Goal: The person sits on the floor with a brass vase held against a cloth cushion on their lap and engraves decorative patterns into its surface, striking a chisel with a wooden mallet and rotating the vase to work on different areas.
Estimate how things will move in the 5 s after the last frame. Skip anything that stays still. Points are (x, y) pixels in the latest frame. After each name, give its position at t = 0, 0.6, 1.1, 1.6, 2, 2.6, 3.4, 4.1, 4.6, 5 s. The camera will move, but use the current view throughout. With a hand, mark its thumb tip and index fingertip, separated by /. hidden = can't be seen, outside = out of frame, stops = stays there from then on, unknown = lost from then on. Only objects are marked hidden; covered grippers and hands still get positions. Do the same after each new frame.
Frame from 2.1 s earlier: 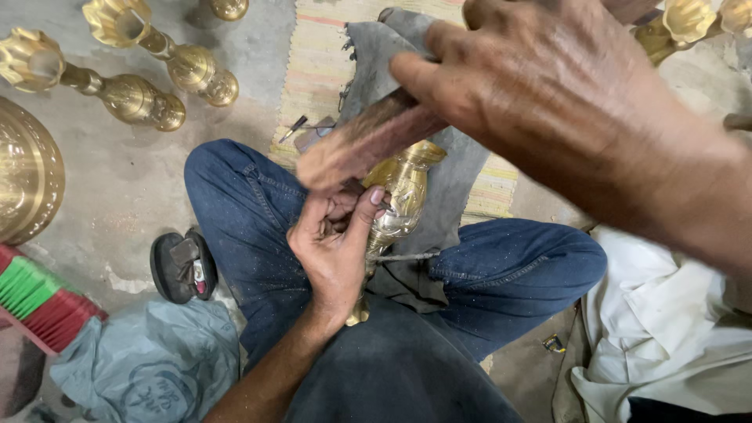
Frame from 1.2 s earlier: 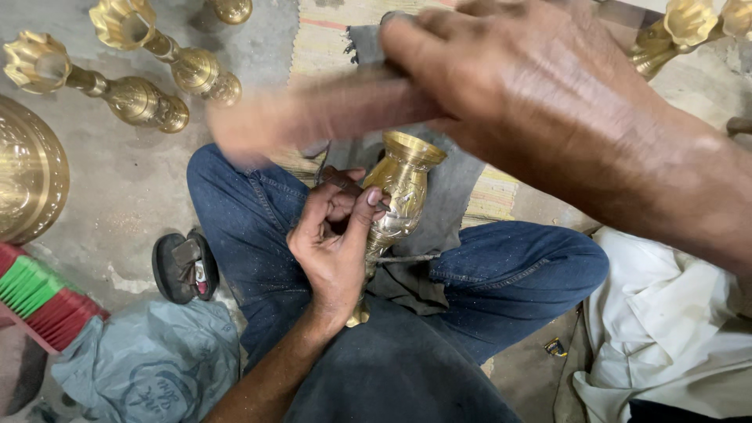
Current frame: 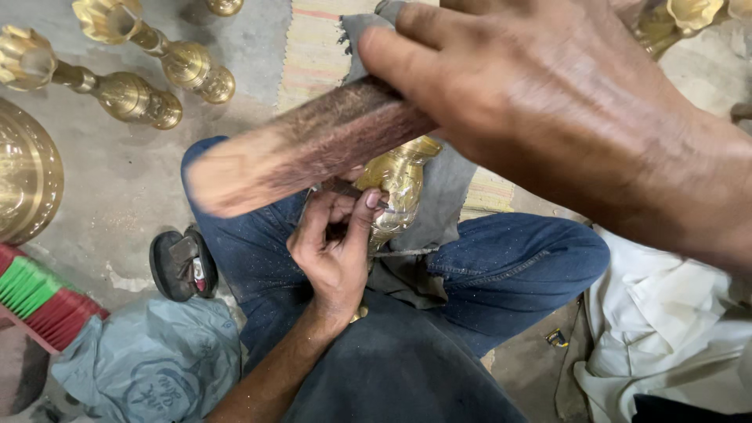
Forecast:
wooden mallet: (417, 100) (442, 105) (417, 118) (428, 109) (468, 108) (447, 110) (428, 107) (425, 125) (438, 124) (439, 125)
small metal chisel: (355, 193) (359, 199) (357, 197) (357, 199) (360, 204) (360, 202) (359, 202) (358, 207) stops
left hand: (370, 196)/(356, 196) (375, 199)/(360, 205) (371, 196)/(355, 203) (375, 203)/(354, 207) (378, 205)/(356, 206) (375, 203)/(357, 207) (372, 204)/(362, 208) (381, 211)/(355, 204) (377, 212)/(362, 204) (380, 210)/(356, 216)
right hand: (421, 92)/(394, 53) (473, 109)/(440, 74) (415, 115)/(414, 74) (459, 101)/(443, 75) (469, 109)/(459, 80) (469, 115)/(464, 80) (431, 109)/(430, 71) (472, 136)/(461, 94) (461, 123)/(461, 92) (465, 122)/(465, 86)

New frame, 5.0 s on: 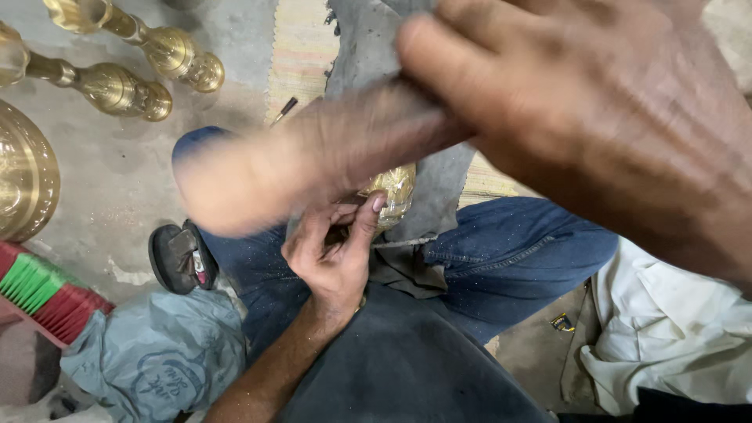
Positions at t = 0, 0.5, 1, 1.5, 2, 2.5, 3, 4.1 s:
wooden mallet: (429, 108) (468, 133) (418, 112) (401, 125) (396, 46) (366, 71) (408, 81) (376, 79)
small metal chisel: (356, 199) (329, 197) (300, 195) (338, 178) (345, 182) (345, 179) (353, 188) (348, 188)
left hand: (376, 199)/(351, 206) (375, 211)/(356, 207) (315, 195)/(301, 182) (362, 185)/(345, 175) (367, 187)/(347, 173) (366, 183)/(346, 182) (378, 190)/(361, 202) (371, 192)/(347, 198)
right hand: (457, 104)/(455, 64) (456, 125)/(448, 88) (429, 157)/(439, 102) (424, 152)/(432, 111) (418, 67)/(409, 33) (410, 65)/(371, 41) (422, 65)/(360, 33) (426, 90)/(414, 49)

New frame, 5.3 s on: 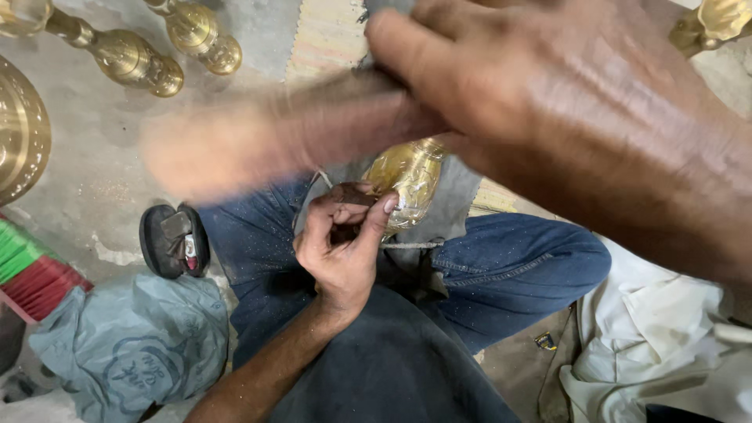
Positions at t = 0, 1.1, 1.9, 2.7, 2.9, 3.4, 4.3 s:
wooden mallet: (405, 103) (465, 105) (427, 144) (486, 134) (442, 118) (425, 129) (397, 62)
small metal chisel: (362, 197) (366, 207) hidden hidden (317, 210) (342, 186) (349, 183)
engraved brass vase: (402, 211) (402, 211) (402, 211) (402, 211) (387, 213) (393, 211) (395, 212)
left hand: (384, 208)/(359, 203) (388, 207)/(361, 206) (378, 214)/(364, 211) (382, 222)/(356, 210) (339, 202)/(316, 198) (366, 189)/(353, 178) (369, 188)/(357, 174)
right hand: (446, 120)/(433, 70) (482, 111)/(462, 74) (458, 134)/(449, 91) (505, 139)/(485, 100) (449, 161)/(462, 107) (444, 155)/(455, 126) (448, 59)/(415, 40)

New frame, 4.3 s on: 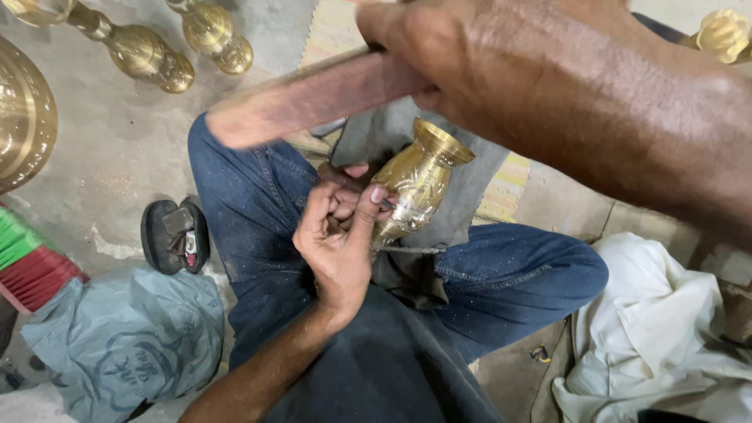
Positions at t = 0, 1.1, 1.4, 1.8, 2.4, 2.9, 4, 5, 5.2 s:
wooden mallet: (411, 71) (422, 109) (410, 120) (388, 101) (411, 124) (411, 133) (427, 134) (430, 163) (414, 154)
small metal chisel: (355, 186) (364, 198) (362, 194) (360, 195) (362, 202) (363, 203) hidden hidden hidden
left hand: (374, 192)/(364, 177) (385, 199)/(369, 207) (377, 195)/(372, 203) (382, 200)/(363, 206) (385, 211)/(364, 215) (380, 202)/(373, 205) (383, 215)/(373, 223) (390, 215)/(374, 214) (382, 219)/(374, 205)
right hand: (460, 70)/(430, 51) (458, 97)/(400, 66) (433, 92)/(382, 69) (445, 96)/(417, 61) (484, 117)/(446, 84) (433, 116)/(387, 78) (442, 130)/(409, 85) (430, 139)/(406, 108) (420, 142)/(390, 101)

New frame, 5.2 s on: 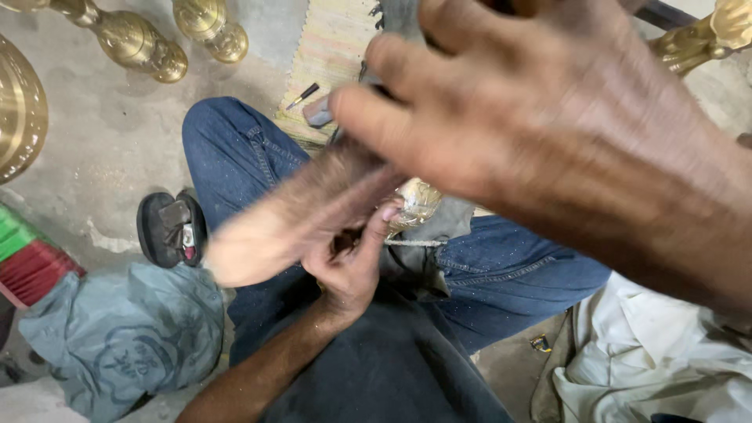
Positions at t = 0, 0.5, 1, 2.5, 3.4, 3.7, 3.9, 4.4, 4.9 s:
wooden mallet: (417, 143) (390, 161) (485, 131) (543, 93) (529, 80) (551, 97) (550, 100) (528, 108) (548, 124)
small metal chisel: hidden hidden hidden (381, 175) (384, 167) (386, 176) (386, 177) (384, 177) (382, 191)
left hand: (382, 211)/(374, 197) (383, 204)/(371, 190) (394, 217)/(379, 203) (401, 183)/(382, 158) (400, 189)/(383, 165) (398, 193)/(380, 178) (400, 189)/(377, 184) (399, 196)/(385, 177) (396, 209)/(386, 184)
right hand: (423, 130)/(392, 87) (432, 134)/(420, 93) (490, 131)/(492, 101) (512, 92)/(529, 58) (516, 98)/(531, 69) (525, 96)/(537, 71) (523, 99)/(539, 72) (507, 133)/(532, 87) (522, 126)/(535, 89)

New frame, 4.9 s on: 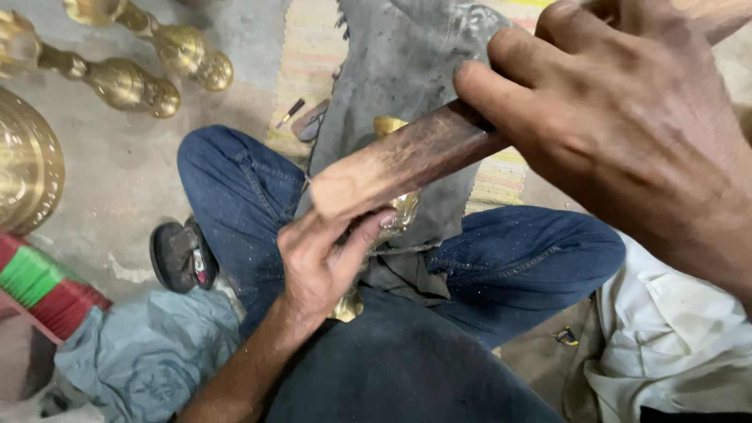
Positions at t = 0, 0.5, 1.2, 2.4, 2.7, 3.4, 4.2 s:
wooden mallet: (493, 118) (469, 129) (547, 193) (450, 342) (450, 342) (455, 315) (508, 121)
small metal chisel: (368, 200) (369, 214) (239, 229) (283, 138) (276, 144) (346, 157) (349, 169)
engraved brass vase: (394, 219) (394, 219) (394, 219) (378, 202) (378, 194) (384, 203) (384, 203)
left hand: (385, 216)/(370, 192) (386, 225)/(368, 208) (275, 213)/(256, 205) (297, 121)/(283, 110) (288, 125)/(276, 111) (369, 166)/(351, 135) (368, 173)/(346, 159)
right hand: (494, 118)/(497, 80) (484, 156)/(492, 103) (518, 204)/(542, 169) (400, 105)/(413, 98) (404, 80)/(405, 81) (437, 313)/(460, 277) (485, 96)/(495, 37)

